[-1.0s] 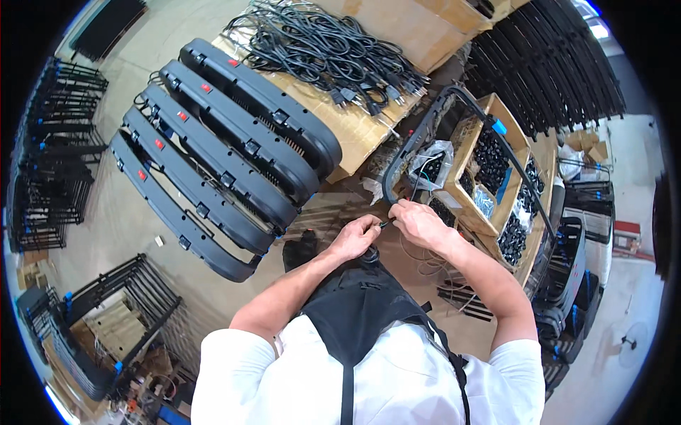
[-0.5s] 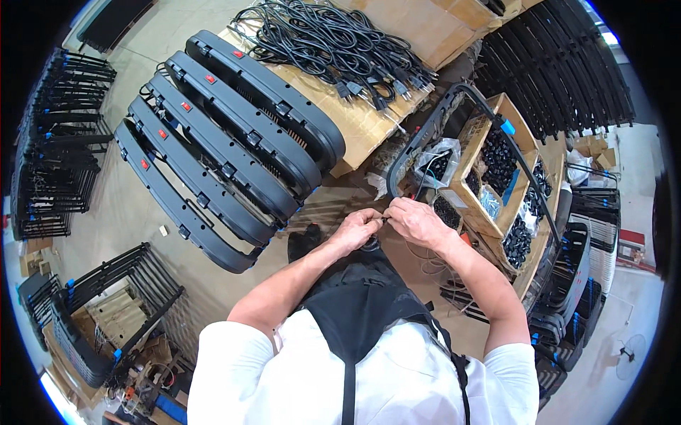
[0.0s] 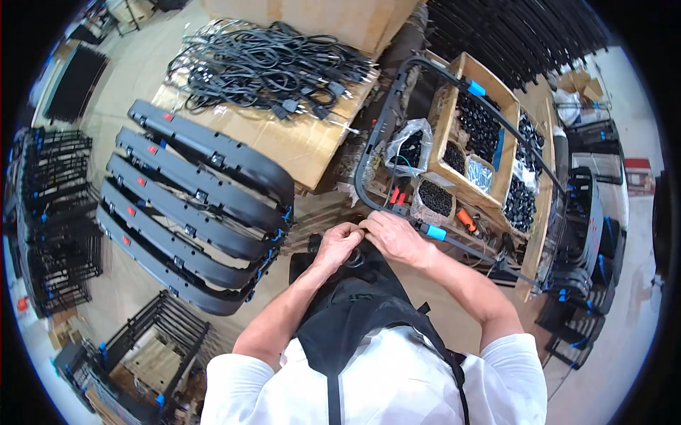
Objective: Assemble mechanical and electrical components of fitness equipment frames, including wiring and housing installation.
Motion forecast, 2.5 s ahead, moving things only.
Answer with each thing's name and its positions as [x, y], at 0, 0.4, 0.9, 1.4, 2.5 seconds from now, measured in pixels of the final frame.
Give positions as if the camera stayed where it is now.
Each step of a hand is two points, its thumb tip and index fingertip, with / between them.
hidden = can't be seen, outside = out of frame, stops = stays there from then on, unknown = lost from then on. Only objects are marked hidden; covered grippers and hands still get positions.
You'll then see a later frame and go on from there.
black power cord: [361, 228] [368, 228] [370, 225] [367, 222] [355, 212]
red-handled pliers: [397, 195] [390, 194] [384, 253] [376, 255] [372, 234]
left hand: [361, 234]/[361, 236] [367, 236]/[368, 237] [368, 232]/[372, 234] [364, 231]/[364, 232] [393, 185]/[378, 181]
right hand: [371, 237]/[369, 230] [385, 201]/[408, 195] [380, 269]/[388, 254] [378, 271]/[389, 242] [356, 258]/[379, 227]

